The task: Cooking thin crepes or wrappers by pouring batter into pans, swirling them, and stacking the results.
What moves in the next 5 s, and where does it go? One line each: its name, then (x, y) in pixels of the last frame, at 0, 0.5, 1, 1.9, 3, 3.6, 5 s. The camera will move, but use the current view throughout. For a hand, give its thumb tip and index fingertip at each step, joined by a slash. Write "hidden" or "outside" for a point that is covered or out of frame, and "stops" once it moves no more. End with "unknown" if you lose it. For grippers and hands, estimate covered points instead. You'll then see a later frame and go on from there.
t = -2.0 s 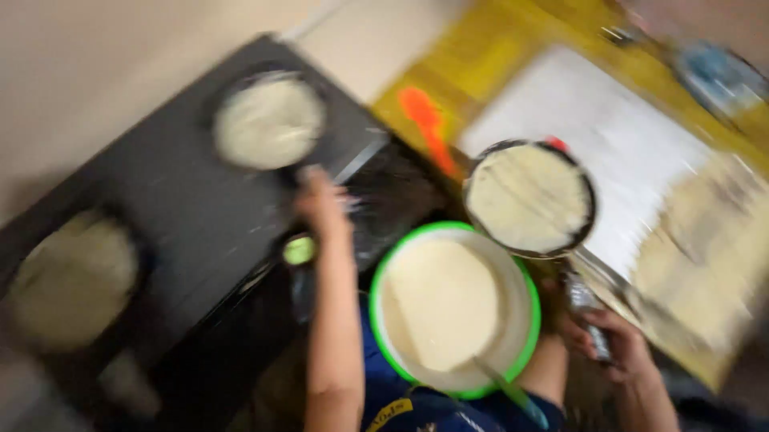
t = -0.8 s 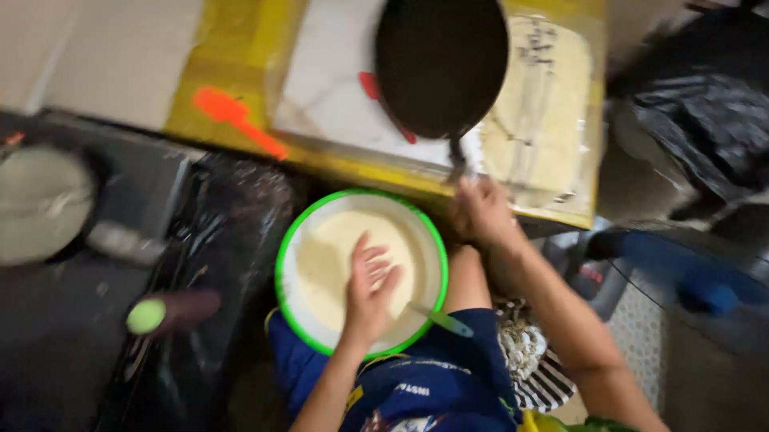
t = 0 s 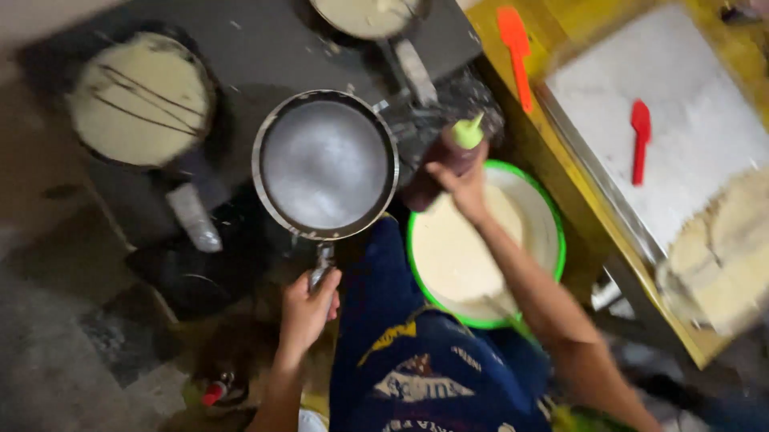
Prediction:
black frying pan with wrapped handle: (326, 164) (525, 258) (484, 206) (458, 219) (486, 199) (471, 182) (557, 258)
chocolate squeeze bottle with green cap: (445, 164) (587, 306) (593, 284) (376, 150) stops
ladle with green handle: (522, 327) (522, 327) (522, 327) (510, 317) (566, 252) (578, 258) (630, 262)
left hand: (337, 273)/(336, 291) (472, 314)/(457, 328) (442, 288)/(431, 305) (416, 301)/(401, 312) (444, 247)/(430, 265) (459, 278)/(455, 290) (492, 323)/(476, 328)
right hand: (431, 167)/(469, 135) (555, 315)/(578, 298) (558, 265)/(587, 250) (533, 328)/(538, 323) (596, 326)/(605, 296) (617, 333)/(617, 300) (641, 340)/(657, 318)

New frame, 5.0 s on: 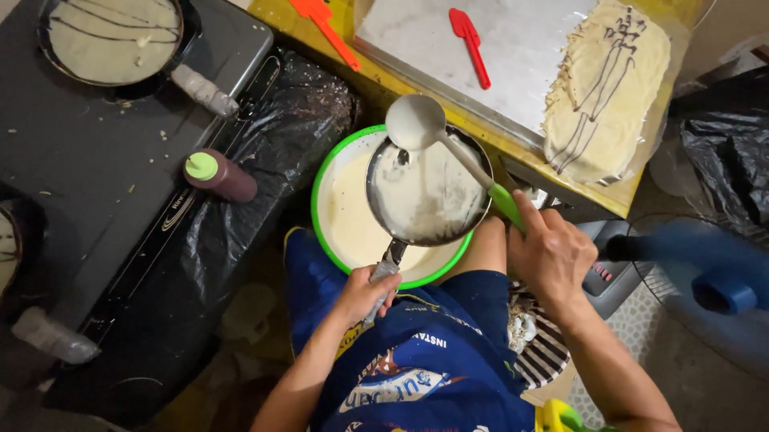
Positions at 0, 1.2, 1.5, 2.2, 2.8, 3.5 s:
black frying pan with wrapped handle: (429, 186) (428, 194) (428, 195) (421, 197) (387, 182) (366, 174)
ladle with green handle: (466, 160) (487, 164) (499, 168) (485, 169) (463, 227) (458, 258)
left hand: (401, 273)/(393, 284) (385, 275)/(377, 288) (376, 274)/(368, 287) (370, 276)/(364, 289) (341, 266)/(317, 264) (350, 268)/(333, 280)
right hand: (519, 222)/(517, 196) (537, 227)/(533, 199) (541, 228)/(539, 205) (538, 229)/(526, 207) (493, 259)/(494, 246) (478, 226)/(469, 216)

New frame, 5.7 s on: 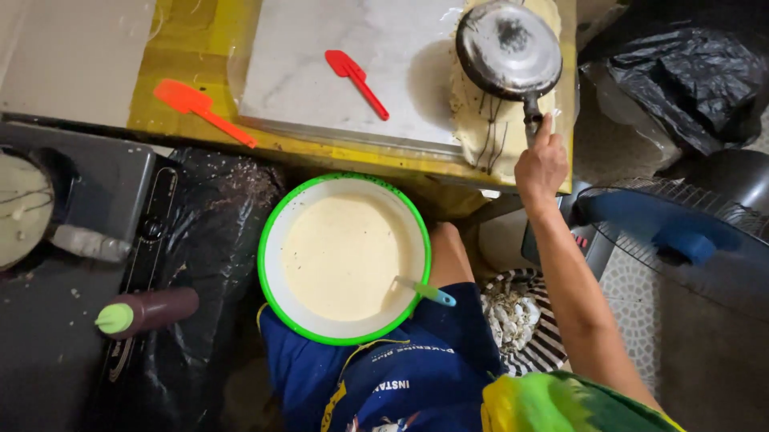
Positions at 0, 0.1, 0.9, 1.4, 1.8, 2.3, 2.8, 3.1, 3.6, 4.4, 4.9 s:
black frying pan with wrapped handle: (508, 50) (491, 35) outside (307, 283) (346, 261) (78, 422) (211, 323) (310, 273) (316, 255) (284, 249) (311, 218)
chocolate squeeze bottle with green cap: (149, 311) (149, 311) (152, 310) (360, 303) (399, 272) (195, 290) (160, 324) (140, 343) stops
ladle with green handle: (421, 289) (421, 289) (421, 289) (421, 289) (421, 289) (421, 289) (418, 276) (417, 270) (410, 259) (317, 250) (336, 265)
right hand: (532, 154)/(549, 113) (517, 150)/(530, 113) (159, 339)/(149, 278) (336, 319)/(330, 266) (382, 298)/(390, 254) (197, 317)/(183, 263) (321, 309)/(315, 276) (440, 260)/(440, 255) (473, 264)/(460, 247) (406, 262)/(379, 249) (423, 281)/(395, 266)

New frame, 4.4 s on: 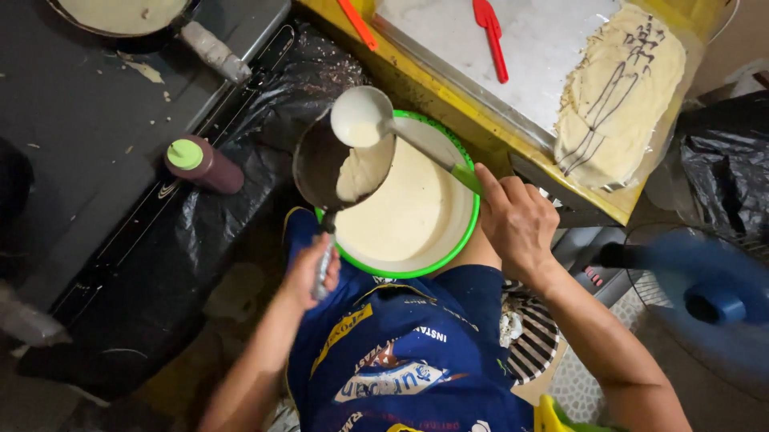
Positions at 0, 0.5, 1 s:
black frying pan with wrapped handle: (344, 156) (389, 135) (428, 182)
ladle with green handle: (421, 146) (428, 167) (476, 167)
left hand: (329, 233)/(337, 255) (377, 215)/(378, 236) (392, 254)/(377, 267)
right hand: (494, 193)/(480, 169) (500, 217)/(485, 191) (514, 227)/(514, 199)

